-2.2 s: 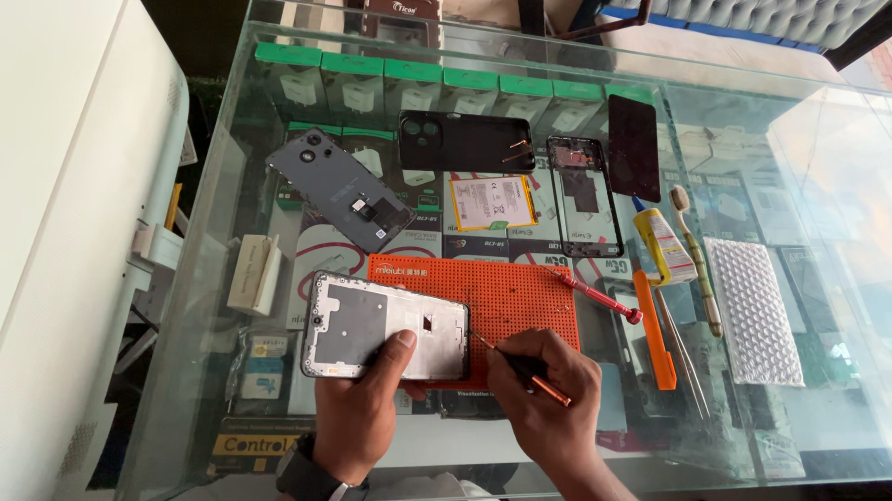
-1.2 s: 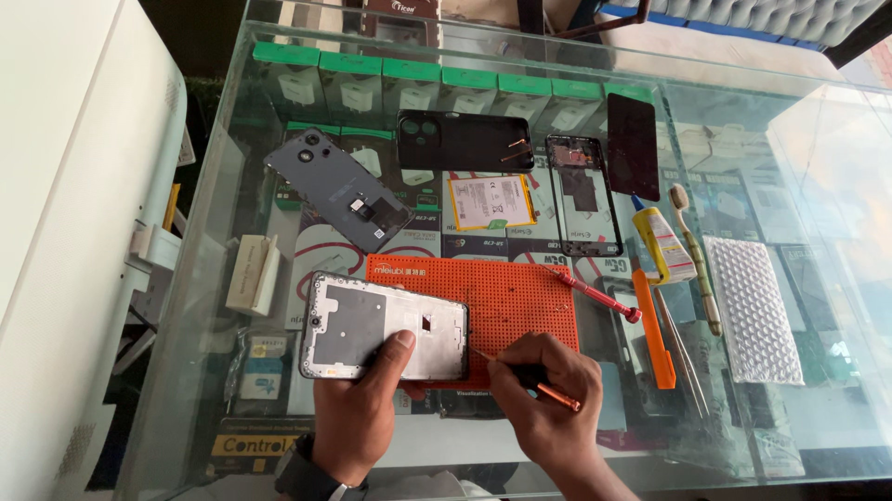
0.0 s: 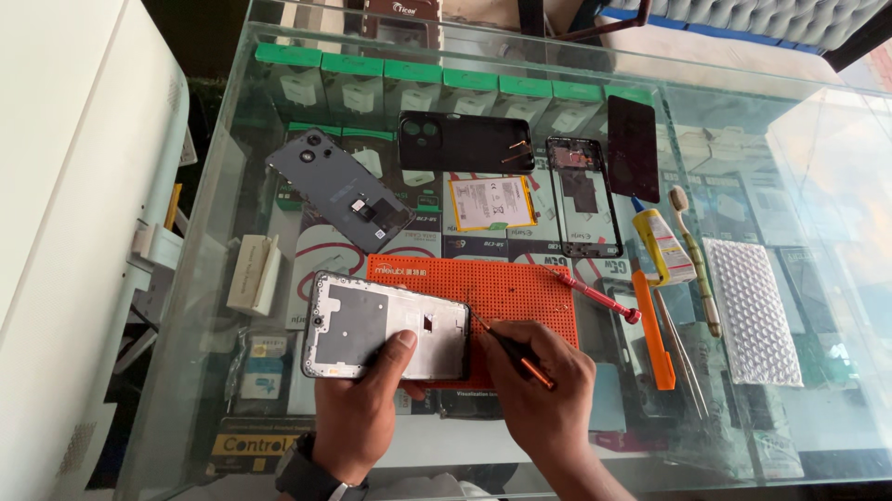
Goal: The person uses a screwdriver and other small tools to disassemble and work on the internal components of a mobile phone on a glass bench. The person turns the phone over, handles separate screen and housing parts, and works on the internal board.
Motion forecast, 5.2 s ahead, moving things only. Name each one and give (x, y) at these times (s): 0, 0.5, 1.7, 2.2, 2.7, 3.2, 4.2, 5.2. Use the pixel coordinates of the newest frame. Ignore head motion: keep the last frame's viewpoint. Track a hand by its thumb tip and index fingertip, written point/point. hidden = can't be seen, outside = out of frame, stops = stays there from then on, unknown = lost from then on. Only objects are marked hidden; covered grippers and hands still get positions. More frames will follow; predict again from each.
silver and black phone chassis: (387, 330) (388, 329) (386, 331) (396, 346) (385, 344) (378, 342) (365, 354) (395, 397)
black and copper screwdriver: (516, 355) (523, 360) (534, 352) (544, 347) (560, 328) (566, 344) (557, 357) (628, 357)
left hand: (402, 337)/(411, 331) (403, 337)/(412, 333) (402, 338)/(411, 329) (410, 357)/(411, 322) (392, 348)/(401, 322) (379, 343)/(389, 331) (358, 358)/(368, 338) (418, 412)/(384, 325)
right hand: (489, 341)/(498, 334) (492, 347)/(499, 342) (505, 335)/(511, 322) (504, 346)/(508, 330) (518, 331)/(526, 311) (515, 340)/(527, 321) (504, 403)/(532, 334) (583, 376)/(601, 322)

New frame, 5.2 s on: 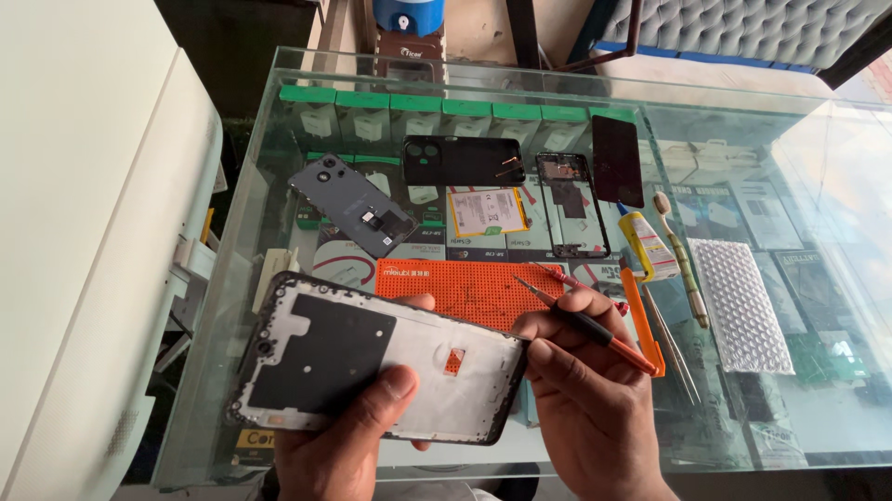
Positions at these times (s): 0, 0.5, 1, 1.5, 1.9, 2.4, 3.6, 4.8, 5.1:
silver and black phone chassis: (383, 362) (442, 295) (466, 277) (489, 298) (498, 299) (504, 278) (486, 261) (411, 309) (413, 307)
black and copper screwdriver: (588, 327) (580, 371) (562, 366) (600, 373) (607, 374) (612, 320) (611, 335) (519, 397) (515, 395)
left hand: (401, 371)/(375, 303) (422, 283)/(425, 255) (443, 274)/(473, 280) (461, 294)/(510, 305) (478, 288)/(533, 302) (477, 274)/(521, 290) (455, 256)/(470, 228) (400, 311)/(394, 287) (400, 307)/(394, 281)
right hand: (549, 345)/(566, 299) (503, 381)/(555, 337) (483, 380)/(537, 332) (510, 374)/(575, 324) (524, 370)/(582, 326) (535, 316)/(588, 276) (537, 342)/(592, 293) (486, 393)/(504, 390) (484, 390)/(500, 386)

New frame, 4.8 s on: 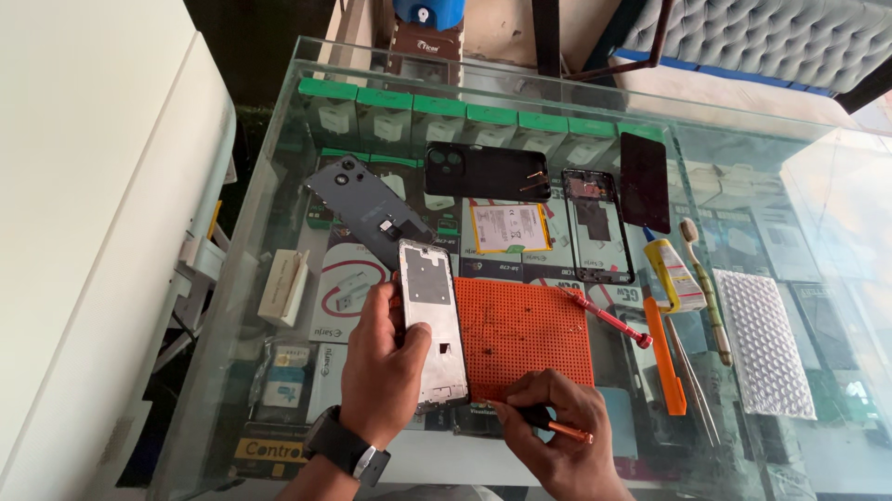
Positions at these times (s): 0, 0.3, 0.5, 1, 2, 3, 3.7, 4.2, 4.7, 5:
black and copper screwdriver: (538, 419) (534, 416) (533, 418) (512, 394) (537, 406) (527, 398) stops
right hand: (504, 412)/(523, 410) (502, 409)/(519, 407) (496, 407)/(516, 400) (480, 377)/(494, 368) (506, 402)/(508, 396) (495, 389)/(503, 386) (494, 394)/(500, 389) (492, 392)/(501, 390) (498, 402)/(502, 395) (493, 390)/(502, 387)

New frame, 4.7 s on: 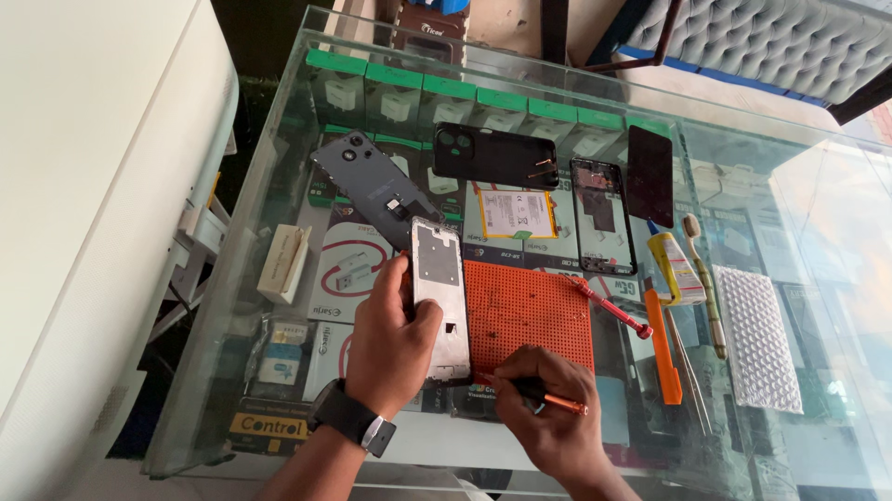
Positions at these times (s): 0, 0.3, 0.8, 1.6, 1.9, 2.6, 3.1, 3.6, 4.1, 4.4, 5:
black and copper screwdriver: (531, 392) (527, 388) (531, 388) (527, 390) (525, 385) (533, 386) (528, 390) (521, 379) (523, 380) (515, 372) (516, 379)
right hand: (501, 387)/(505, 380) (497, 374)/(506, 372) (504, 374)/(510, 376) (492, 385)/(499, 381) (485, 375)/(496, 370) (495, 380)/(501, 376) (493, 386)/(500, 382) (483, 367)/(492, 363) (488, 370)/(495, 368) (481, 356)/(489, 351) (480, 365)/(490, 367)

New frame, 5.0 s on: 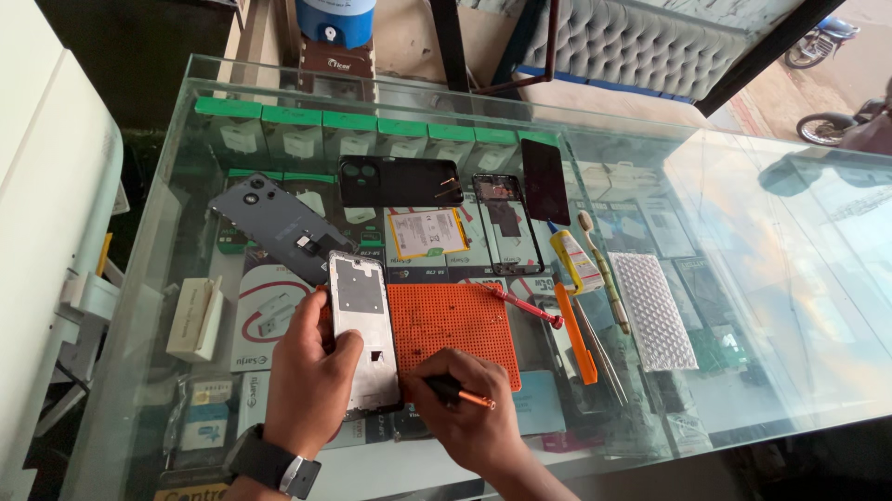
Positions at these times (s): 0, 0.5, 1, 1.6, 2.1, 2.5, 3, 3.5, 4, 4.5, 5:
right hand: (411, 382)/(420, 383) (410, 387)/(412, 377) (418, 388)/(415, 380) (428, 386)/(436, 376) (430, 395)/(445, 392) (426, 379)/(435, 374) stops

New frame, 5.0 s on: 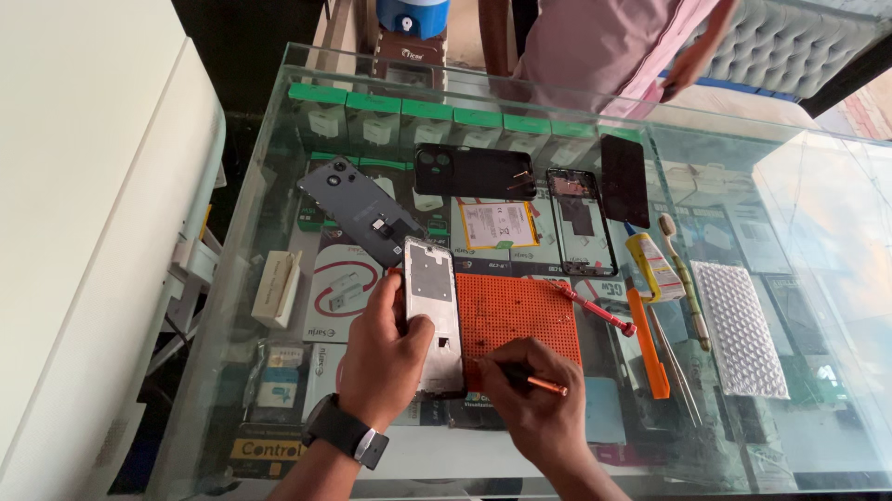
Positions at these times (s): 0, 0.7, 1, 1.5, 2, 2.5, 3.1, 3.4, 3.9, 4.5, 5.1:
black and copper screwdriver: (516, 376) (511, 362) (513, 363) (515, 366) (508, 364) (508, 353) (514, 357) (516, 355) (520, 357) (519, 359) (514, 353)
right hand: (487, 366)/(493, 366) (483, 356)/(491, 351) (485, 355)/(492, 354) (488, 358)/(496, 357) (481, 354)/(487, 348) (477, 342)/(488, 340) (485, 350)/(492, 348) (486, 348)/(494, 347) (486, 352)/(493, 350) (487, 352)/(494, 350) (484, 344)/(489, 342)

